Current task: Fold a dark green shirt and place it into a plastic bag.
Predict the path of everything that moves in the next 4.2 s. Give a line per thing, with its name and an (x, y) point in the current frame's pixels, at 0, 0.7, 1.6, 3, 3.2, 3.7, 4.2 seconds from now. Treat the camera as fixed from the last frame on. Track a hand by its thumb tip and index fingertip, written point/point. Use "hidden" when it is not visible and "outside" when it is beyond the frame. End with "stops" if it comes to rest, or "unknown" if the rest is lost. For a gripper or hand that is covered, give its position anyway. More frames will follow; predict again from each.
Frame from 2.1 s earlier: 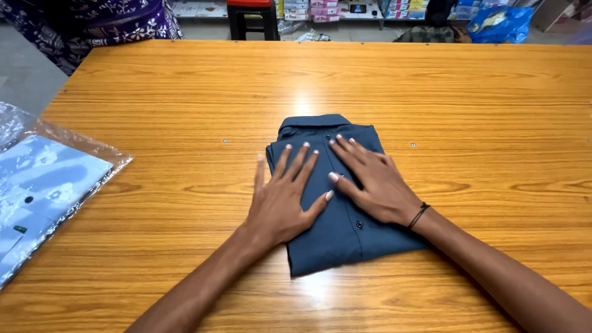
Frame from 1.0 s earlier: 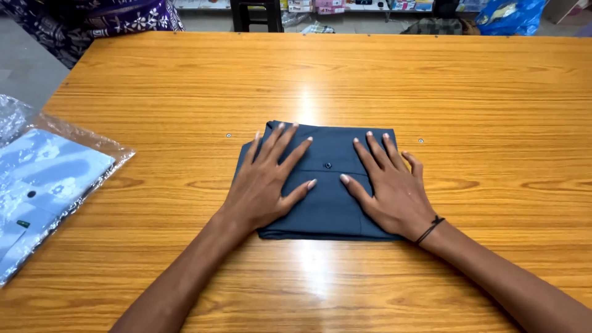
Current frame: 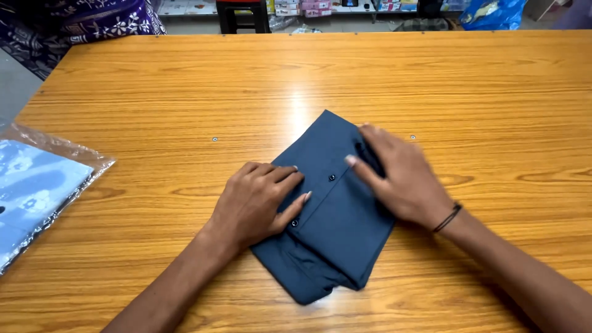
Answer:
folded dark green shirt: (319, 205) (336, 228) (351, 187) (339, 181) (337, 187) (344, 188) (338, 178)
left hand: (308, 196)/(298, 175) (329, 229)/(324, 166) (312, 179)/(285, 187) (292, 167)/(270, 165) (295, 169)/(272, 184) (327, 208)/(303, 220) (308, 191)/(298, 141)
right hand: (352, 163)/(362, 124) (324, 213)/(332, 152) (344, 178)/(343, 155) (350, 177)/(354, 118) (346, 167)/(353, 131) (342, 181)/(356, 146) (334, 194)/(335, 146)

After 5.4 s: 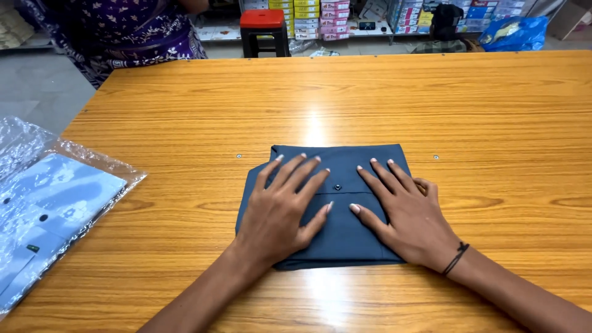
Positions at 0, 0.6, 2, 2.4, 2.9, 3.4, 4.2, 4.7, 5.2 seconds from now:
folded dark green shirt: (333, 203) (330, 207) (359, 218) (387, 211) (363, 213) (364, 213) (347, 193) (348, 195) (340, 200)
left hand: (327, 206)/(325, 173) (327, 219)/(315, 175) (340, 225)/(319, 181) (344, 234)/(332, 190) (328, 216)/(314, 168) (327, 219)/(314, 177) (341, 225)/(330, 177) (341, 226)/(328, 180) (336, 218)/(321, 216)
right hand: (356, 211)/(362, 166) (355, 213)/(363, 166) (369, 210)/(374, 157) (354, 214)/(363, 168) (353, 213)/(359, 162) (356, 216)/(362, 162) (359, 210)/(362, 163) (360, 215)/(357, 170) (367, 201)/(374, 158)

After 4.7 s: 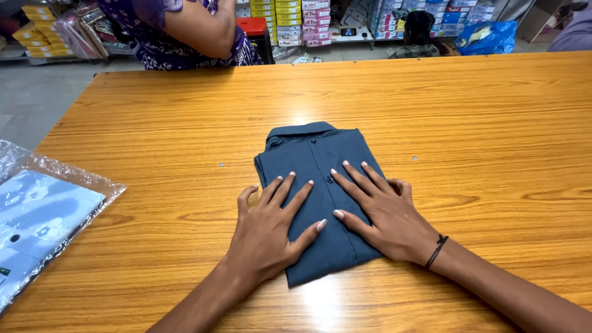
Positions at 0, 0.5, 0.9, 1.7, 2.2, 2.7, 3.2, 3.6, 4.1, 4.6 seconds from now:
folded dark green shirt: (327, 198) (320, 203) (314, 212) (316, 213) (340, 229) (340, 228) (347, 216) (333, 200) (332, 200) (329, 204)
left hand: (321, 227)/(308, 184) (316, 220)/(301, 219) (308, 212)/(300, 178) (310, 219)/(296, 175) (318, 217)/(307, 191) (321, 225)/(306, 179) (320, 218)/(297, 180) (309, 214)/(297, 195) (318, 232)/(318, 191) (315, 233)/(317, 192)
right hand: (339, 216)/(336, 172) (346, 202)/(351, 161) (341, 217)/(332, 173) (341, 220)/(334, 172) (345, 201)/(350, 159) (342, 207)/(341, 163) (342, 219)/(347, 170) (343, 207)/(348, 169) (338, 224)/(329, 176) (346, 202)/(347, 156)

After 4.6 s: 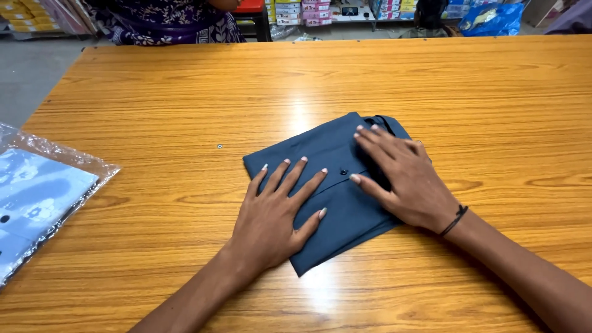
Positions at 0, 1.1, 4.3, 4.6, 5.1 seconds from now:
clear plastic bag: hidden hidden (436, 182) (367, 189) (304, 135)
left hand: (322, 214)/(325, 172) (331, 216)/(314, 164) (269, 138)/(295, 138) (193, 130)/(260, 125) (231, 133)/(217, 117)
right hand: (354, 183)/(357, 136) (346, 196)/(346, 150) (567, 251)/(553, 236) (425, 177)/(417, 166) (400, 163)/(399, 135)

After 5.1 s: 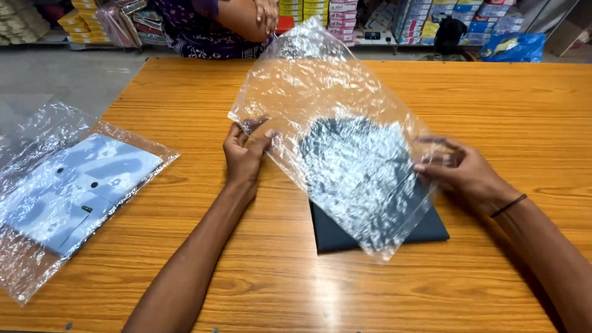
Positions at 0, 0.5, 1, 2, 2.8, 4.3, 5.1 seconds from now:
clear plastic bag: (333, 139) (358, 128) (373, 140) (369, 140) (367, 141) (378, 204) (366, 201)
left hand: (270, 134)/(259, 120) (247, 120)/(250, 115) (266, 149)/(269, 134) (267, 138)/(262, 132) (260, 138)/(258, 138) (244, 115)/(265, 137) (266, 136)/(267, 140)
right hand: (420, 168)/(419, 144) (446, 144)/(449, 129) (457, 141)/(459, 131) (451, 147)/(455, 137) (450, 150)/(452, 142) (449, 161)/(444, 152) (441, 165)/(436, 157)

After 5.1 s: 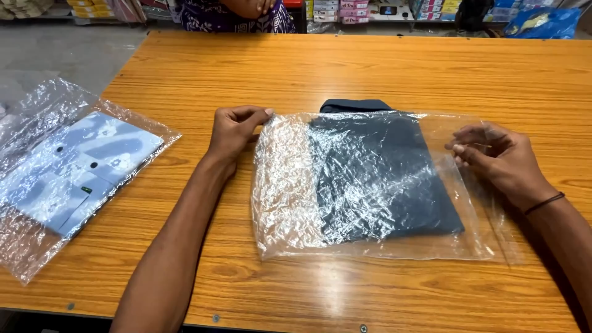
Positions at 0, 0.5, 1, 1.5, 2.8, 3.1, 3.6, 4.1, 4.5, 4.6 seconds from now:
folded dark green shirt: (377, 169) (377, 169) (377, 169) (377, 169) (477, 136) stops
clear plastic bag: (377, 185) (367, 181) (360, 156) (342, 155) (281, 140) stops
left hand: (273, 113)/(274, 117) (265, 106)/(266, 109) (271, 122)/(265, 111) (305, 138)/(300, 116) (306, 152)/(299, 129) (317, 159)/(309, 133) (322, 166)/(314, 135) stops
right hand: (461, 149)/(456, 141) (454, 153)/(451, 142) (455, 144)/(456, 127) (442, 155)/(442, 140) (426, 165)/(434, 125) (421, 174)/(418, 138) (424, 168)/(417, 146) (407, 177)/(408, 151) (402, 174)/(410, 160) (402, 173)/(412, 160)

